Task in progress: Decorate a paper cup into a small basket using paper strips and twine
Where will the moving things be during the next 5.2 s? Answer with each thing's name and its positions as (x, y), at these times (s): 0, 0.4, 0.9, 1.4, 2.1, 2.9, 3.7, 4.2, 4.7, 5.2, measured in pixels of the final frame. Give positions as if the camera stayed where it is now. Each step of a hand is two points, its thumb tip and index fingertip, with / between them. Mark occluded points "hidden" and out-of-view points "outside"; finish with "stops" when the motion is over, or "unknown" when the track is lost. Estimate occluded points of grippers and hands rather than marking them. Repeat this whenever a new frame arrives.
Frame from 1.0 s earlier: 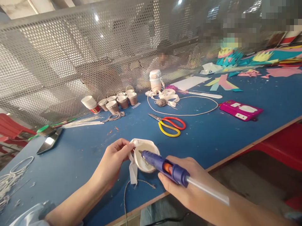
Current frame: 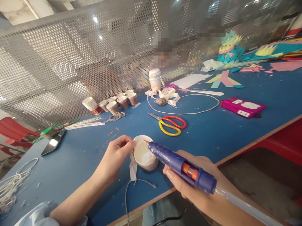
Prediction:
blue hot glue gun: (182, 168) (185, 167) (168, 167) (152, 170) (149, 173) (174, 171) (141, 130) (138, 129) (132, 116) (132, 125)
twine-wrapped paper cup: (145, 153) (145, 155) (146, 153) (145, 152) (144, 151) (147, 153) (149, 157) (142, 154) (132, 156) (125, 151)
white paper strip: (133, 168) (135, 170) (134, 165) (132, 163) (132, 164) (134, 167) (134, 164) (130, 143) (121, 144) (117, 145)
left hand: (137, 140)/(133, 148) (136, 141)/(133, 150) (139, 139)/(137, 144) (140, 136)/(136, 143) (139, 137)/(134, 144) (139, 138)/(136, 144) (140, 142)/(136, 148) (139, 147)/(135, 138) (124, 149)/(127, 130) (121, 137)/(121, 131)
right hand: (168, 170)/(174, 177) (170, 171)/(173, 177) (171, 173)/(169, 175) (165, 167)/(165, 173) (164, 166)/(165, 172) (172, 169)/(177, 175) (147, 142)/(149, 139) (141, 137)/(142, 136) (130, 120)/(132, 123) (130, 126)/(134, 130)

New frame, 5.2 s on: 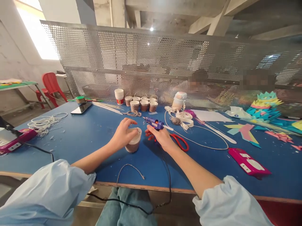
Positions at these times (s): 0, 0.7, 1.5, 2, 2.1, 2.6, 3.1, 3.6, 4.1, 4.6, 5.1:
blue hot glue gun: (154, 125) (147, 130) (143, 126) stops
red and yellow scissors: (176, 139) (176, 139) (171, 139) (170, 135) (169, 132) (160, 125) (141, 122) (139, 123) (139, 123) (143, 120) (144, 121)
white paper strip: (130, 133) (124, 132) (132, 130) (130, 129) (130, 128) (133, 129) (133, 125) stops
left hand: (136, 130)/(137, 126) (129, 123)/(134, 125) (131, 129)/(134, 131) (127, 133)/(136, 128) (130, 130)/(135, 129) (135, 130)/(138, 130) (133, 122)/(132, 127) (133, 120)/(130, 128) (135, 120)/(131, 128) (134, 130)/(133, 130) (137, 129)/(137, 133)
right hand: (146, 125)/(146, 130) (152, 143)/(153, 141) (173, 143)/(173, 140) (173, 139)/(174, 135) (169, 137)/(172, 132) (157, 131)/(159, 126) (136, 130)/(141, 122) (135, 130)/(138, 121) (136, 130)/(139, 122) (138, 127)/(141, 120) (139, 131)/(140, 120)

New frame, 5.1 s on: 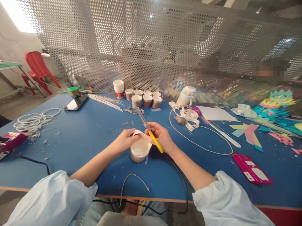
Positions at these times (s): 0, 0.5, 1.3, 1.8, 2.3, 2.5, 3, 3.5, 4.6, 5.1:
red and yellow scissors: (151, 132) (148, 134) (180, 139) (174, 141) (165, 134) (164, 134) (162, 132) (159, 131) (154, 128) (155, 129)
white paper strip: (138, 132) (137, 135) (137, 141) (137, 143) (138, 145) stops
left hand: (142, 136)/(140, 139) (139, 138)/(141, 134) (137, 141)/(141, 140) (137, 141)/(138, 144) (140, 142)/(142, 144) (139, 143)/(141, 146) stops
right hand: (144, 140)/(145, 126) (143, 140)/(142, 127) (180, 138)/(175, 131) (177, 137)/(173, 136) (173, 134)/(165, 133) (169, 134)/(163, 133) (165, 135)/(159, 133) (163, 135)/(162, 138) (161, 137)/(161, 142) (159, 137)/(159, 140)

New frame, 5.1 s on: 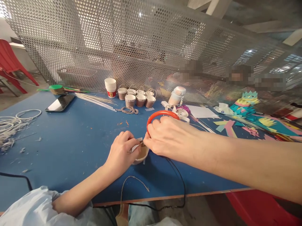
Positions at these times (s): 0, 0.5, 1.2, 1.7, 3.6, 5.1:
red and yellow scissors: (153, 129) (153, 130) (153, 131) (157, 130) (162, 131) (160, 132)
white paper strip: (135, 148) (135, 147) (135, 147) (133, 135) (17, 113) (69, 129)
left hand: (137, 143)/(139, 148) (137, 144)/(138, 149) (136, 145)/(139, 148) (132, 135)/(131, 140) (24, 116)/(24, 114) (105, 142)/(108, 131)
right hand: (159, 137)/(159, 140) (158, 137)/(157, 141) (155, 137)/(153, 140) (162, 135)/(159, 139) (162, 134)/(160, 127) (161, 133)/(159, 127)

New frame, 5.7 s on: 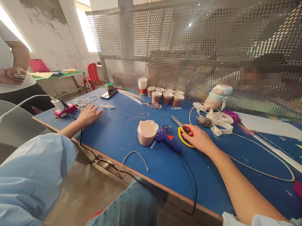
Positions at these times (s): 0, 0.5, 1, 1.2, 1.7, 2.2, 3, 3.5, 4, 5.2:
white paper strip: (108, 107) (100, 106) (131, 87) (166, 101) (176, 106) stops
left hand: (104, 112)/(101, 109) (100, 107)/(100, 107) (129, 89)/(127, 92) (172, 95)/(170, 96) (175, 106)/(178, 102) (149, 111)/(153, 118) (149, 121)/(150, 127) (146, 123)/(150, 124) (150, 130)/(159, 132) (147, 122)/(155, 127)
right hand: (184, 133)/(183, 127) (184, 134)/(183, 127) (185, 135)/(183, 127) (186, 136)/(183, 127) (185, 136)/(183, 127) (185, 134)/(186, 131) (158, 124)/(156, 126) (154, 130)/(151, 133) (160, 130)/(156, 131) (168, 144)/(165, 132)

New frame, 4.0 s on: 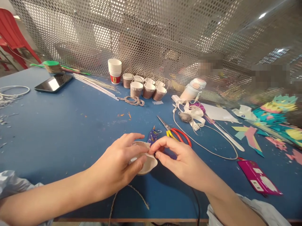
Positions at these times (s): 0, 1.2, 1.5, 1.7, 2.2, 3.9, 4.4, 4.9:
twine-wrapped paper cup: (144, 158) (142, 158) (142, 157) (142, 157) (140, 158) (135, 185) (140, 188) (143, 190)
red and yellow scissors: (174, 132) (174, 132) (174, 132) (174, 132) (174, 132) outside outside outside
left hand: (144, 156)/(154, 152) (141, 151)/(149, 148) (134, 145)/(141, 149) (132, 148)/(141, 147) (137, 148)/(146, 148) (124, 186)/(136, 183) (133, 195)/(140, 194) (137, 203)/(142, 210)
right hand: (158, 152)/(153, 155) (159, 155)/(155, 140) (158, 156)/(155, 139) (160, 155)/(155, 139) (160, 155)/(155, 141) outside unknown

